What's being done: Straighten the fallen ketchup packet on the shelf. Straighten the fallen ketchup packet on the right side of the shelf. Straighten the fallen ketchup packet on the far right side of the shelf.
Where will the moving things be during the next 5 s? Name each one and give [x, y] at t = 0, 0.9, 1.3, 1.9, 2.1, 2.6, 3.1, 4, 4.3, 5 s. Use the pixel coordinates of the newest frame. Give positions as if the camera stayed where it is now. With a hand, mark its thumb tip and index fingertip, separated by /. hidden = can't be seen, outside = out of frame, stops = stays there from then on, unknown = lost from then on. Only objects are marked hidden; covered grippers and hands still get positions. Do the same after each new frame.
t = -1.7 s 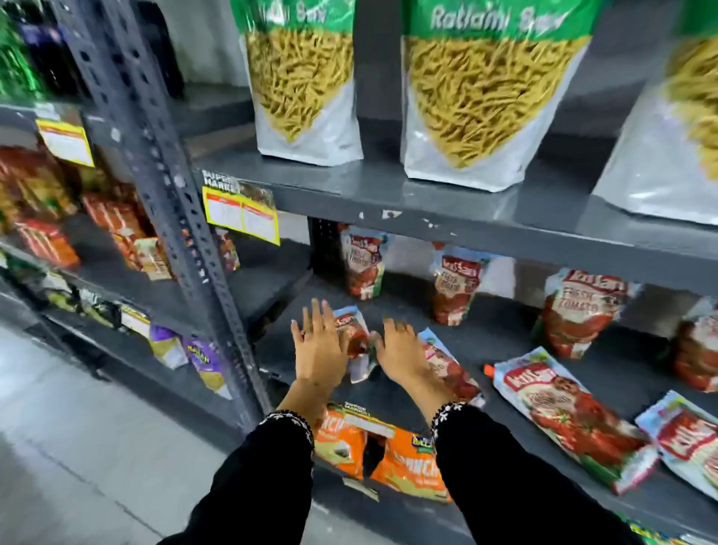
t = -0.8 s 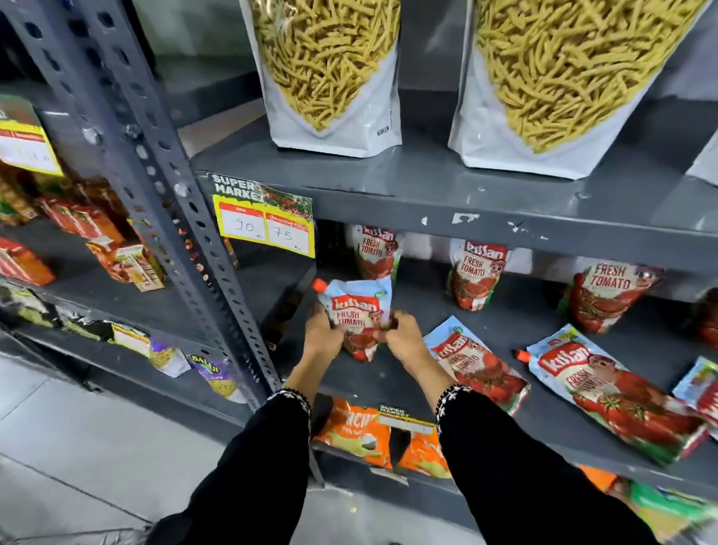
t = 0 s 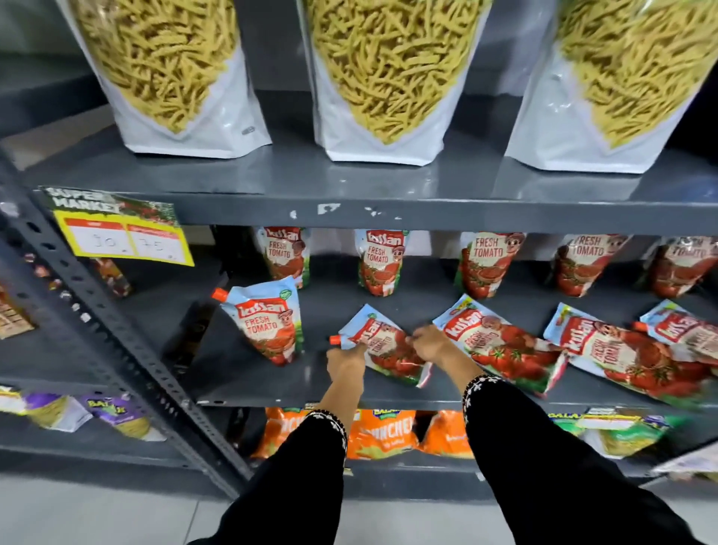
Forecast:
small Kissan ketchup pouch: [384, 345] [405, 320] [392, 325] stops
large Kissan ketchup pouch: [500, 344] [500, 344] [489, 341] [490, 341] [499, 314] [520, 305] [525, 312] stops
large Kissan ketchup pouch: [626, 354] [626, 354] [626, 354] [626, 354] [626, 354] [626, 354] [611, 355] [654, 308] stops
large Kissan ketchup pouch: [684, 330] [684, 330] [684, 330] [684, 330] [684, 330] [684, 330] [684, 330] [684, 330] [684, 330] [691, 356]
left hand: [366, 343]/[353, 355] [391, 319]/[366, 331] [464, 334]/[447, 355] [492, 333]/[452, 348] [499, 303]/[470, 309] [529, 321]/[491, 317] [597, 334]/[556, 352] [623, 294]/[618, 284] [652, 296]/[615, 283] [702, 343]/[669, 344]
right hand: [407, 335]/[414, 344] [428, 349]/[428, 324] [518, 325]/[511, 310] [529, 344]/[538, 333] [535, 337]/[523, 316] [556, 338]/[553, 312] [631, 335]/[628, 332] [677, 333]/[669, 309] [692, 333]/[685, 306] outside

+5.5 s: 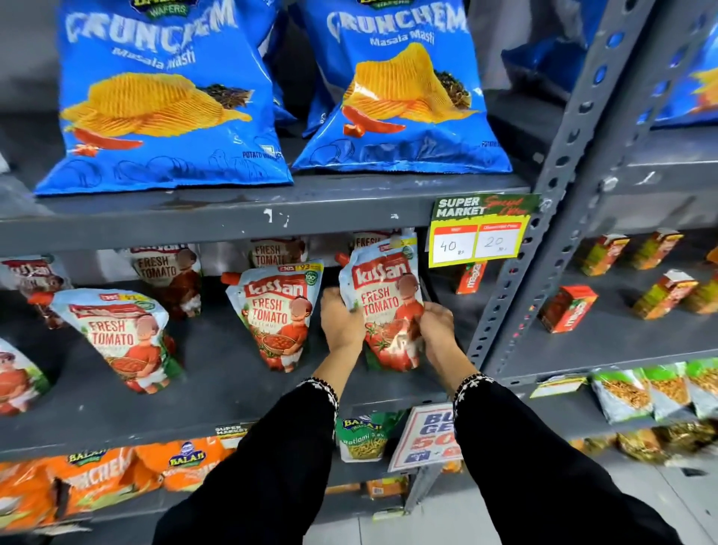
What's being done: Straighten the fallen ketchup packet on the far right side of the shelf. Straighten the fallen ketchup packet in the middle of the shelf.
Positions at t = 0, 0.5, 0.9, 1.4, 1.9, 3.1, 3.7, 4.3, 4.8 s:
large Kissan ketchup pouch: [118, 338] [118, 338] [118, 338] [118, 338] [118, 338] [118, 338] [118, 338] [124, 337] [142, 335]
large Kissan ketchup pouch: [276, 315] [276, 315] [276, 315] [279, 313] [284, 313] [288, 317] [307, 322] stops
large Kissan ketchup pouch: [386, 301] [392, 310] [399, 310] [409, 304] [412, 309] stops
left hand: [355, 307]/[345, 299] [370, 311]/[375, 318] [377, 312]/[379, 320] [307, 342]/[305, 349] [246, 314]/[253, 330] [224, 327]/[234, 346] [94, 350]/[123, 370] [107, 334]/[132, 343] [124, 337]/[142, 346]
right hand: [415, 315]/[408, 309] [394, 337]/[402, 321] [402, 336]/[411, 321] [364, 350]/[394, 345] [290, 340]/[320, 332] [286, 332]/[318, 337] [163, 349]/[211, 353] [126, 353]/[149, 347] [153, 351]/[171, 344]

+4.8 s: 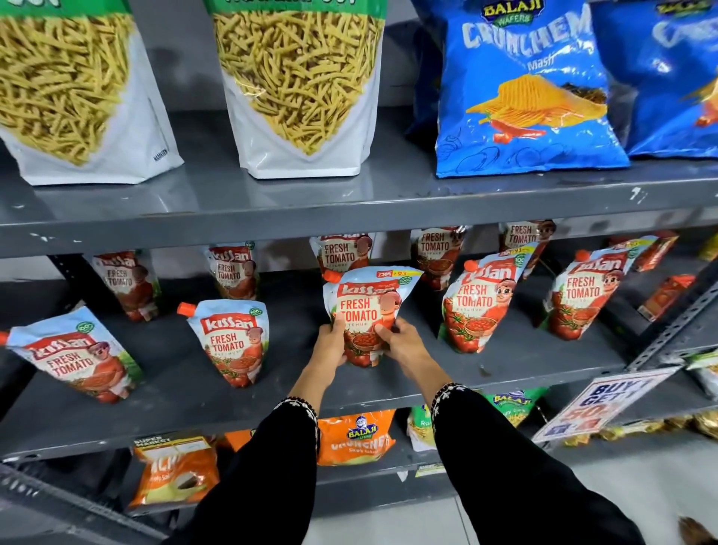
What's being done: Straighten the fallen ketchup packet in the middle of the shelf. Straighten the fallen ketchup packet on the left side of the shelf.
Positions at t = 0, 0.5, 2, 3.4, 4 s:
small Kissan ketchup pouch: [76, 356] [76, 356] [76, 356] [103, 353] [92, 356]
left hand: [340, 315]/[339, 325] [318, 321]/[320, 339] [200, 334]/[207, 345] [71, 367]/[84, 369] [58, 364]/[77, 362]
right hand: [375, 327]/[377, 322] [363, 338]/[384, 338] [225, 353]/[244, 344] [104, 378]/[145, 353] [91, 373]/[120, 360]

